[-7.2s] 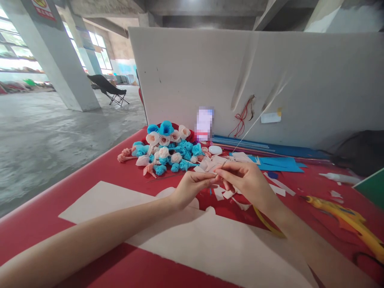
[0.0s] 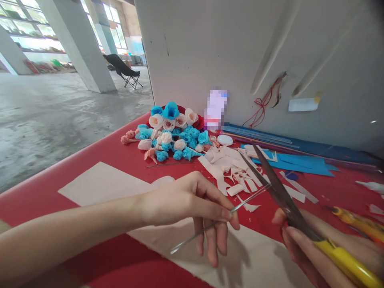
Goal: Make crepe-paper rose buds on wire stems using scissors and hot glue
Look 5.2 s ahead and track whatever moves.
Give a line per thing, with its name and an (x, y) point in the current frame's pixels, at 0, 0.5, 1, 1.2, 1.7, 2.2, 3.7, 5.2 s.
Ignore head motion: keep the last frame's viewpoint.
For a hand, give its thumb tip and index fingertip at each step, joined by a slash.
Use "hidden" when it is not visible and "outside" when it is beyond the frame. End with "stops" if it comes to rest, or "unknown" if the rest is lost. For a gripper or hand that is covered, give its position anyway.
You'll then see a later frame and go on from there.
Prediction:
yellow-handled scissors: hidden (290, 222) (274, 211) (271, 209) (270, 215) stops
bundle of thin wire stems: (221, 218) (218, 218) (221, 215) (225, 213) (224, 185) (208, 165) (206, 166) (210, 165)
left hand: (230, 219)/(259, 243) (229, 215)/(245, 233) (231, 208)/(240, 226) (233, 211)/(238, 229) (226, 190)/(231, 199) (211, 165)/(215, 171) (208, 172)/(211, 178) (215, 170)/(218, 182)

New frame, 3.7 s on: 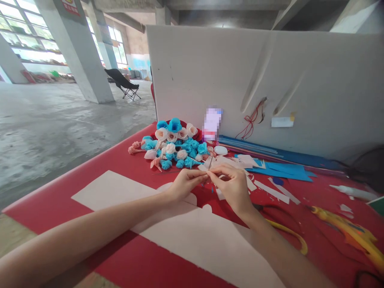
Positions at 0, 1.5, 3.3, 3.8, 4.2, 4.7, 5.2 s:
yellow-handled scissors: (259, 210) (259, 210) hidden hidden hidden (273, 221) (269, 206)
bundle of thin wire stems: (208, 172) (212, 171) (218, 199) (216, 202) (213, 202) (216, 212) (215, 216)
left hand: (209, 177)/(212, 182) (215, 175)/(218, 184) (224, 200)/(235, 207) (224, 201)/(235, 209) (222, 201)/(235, 206) (222, 210)/(232, 216) (222, 214)/(232, 220)
right hand: (208, 169)/(209, 175) (218, 165)/(215, 167) unknown

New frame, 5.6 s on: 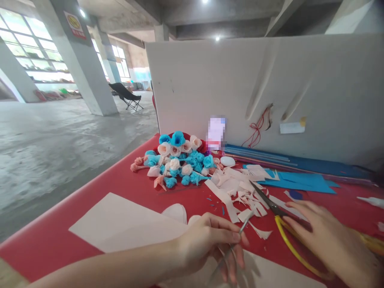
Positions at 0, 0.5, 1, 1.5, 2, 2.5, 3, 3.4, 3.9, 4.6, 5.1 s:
bundle of thin wire stems: (235, 240) (223, 238) (214, 241) (214, 238) (215, 238) (214, 238) (221, 246) (196, 202) hidden hidden hidden
single thin wire stem: hidden hidden hidden hidden hidden (210, 151) (250, 183) hidden hidden hidden hidden
left hand: (239, 239)/(247, 249) (218, 248)/(225, 258) (207, 251)/(216, 250) (208, 249)/(217, 248) (209, 249)/(218, 249) (209, 246)/(216, 256) (213, 255)/(216, 267) (203, 202)/(206, 207) (187, 187)/(192, 187) (185, 193)/(181, 198) (185, 186)/(183, 194)
right hand: (285, 214)/(283, 208) (206, 155)/(210, 156) (187, 149)/(189, 145) (188, 152)/(190, 147) (186, 151)/(188, 147) (210, 154)/(213, 155) (252, 183)/(257, 185) (223, 237)/(223, 252) (218, 250)/(220, 262) stops

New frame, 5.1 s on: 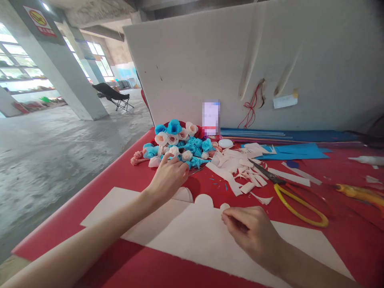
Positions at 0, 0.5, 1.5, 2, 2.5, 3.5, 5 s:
single thin wire stem: hidden (231, 209) (268, 191) (266, 173) (284, 164) (275, 231) (274, 240)
left hand: (186, 169)/(186, 177) (224, 208)/(227, 213) (273, 252)/(259, 249) (289, 236)/(269, 229) (253, 210)/(245, 218) (224, 207)/(230, 209) (219, 193)/(217, 196)
right hand: (225, 217)/(229, 230) (237, 198)/(232, 204) (266, 180)/(268, 184) (267, 164)/(266, 167) (284, 157)/(286, 158) (267, 209)/(260, 203) (264, 212)/(257, 207)

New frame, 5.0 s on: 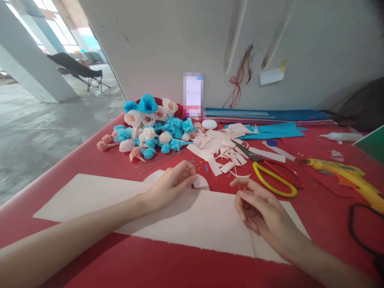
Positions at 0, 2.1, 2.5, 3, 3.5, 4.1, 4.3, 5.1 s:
single thin wire stem: (247, 216) (224, 195) (228, 187) hidden hidden hidden hidden hidden
pale pink crepe-paper petal: (201, 182) hidden (199, 177) (210, 192) (213, 198) (221, 185) (222, 181) (217, 188)
small stack of pale pink petals: (201, 183) hidden (198, 183) (210, 208) (212, 222) (224, 248) (224, 249) (221, 246)
right hand: (239, 191)/(234, 187) (233, 201)/(235, 214) (236, 198)/(233, 203) (216, 194)/(218, 196) (218, 198)/(220, 201) (225, 178)/(226, 181) (225, 176)/(227, 180) (219, 187)/(223, 189)

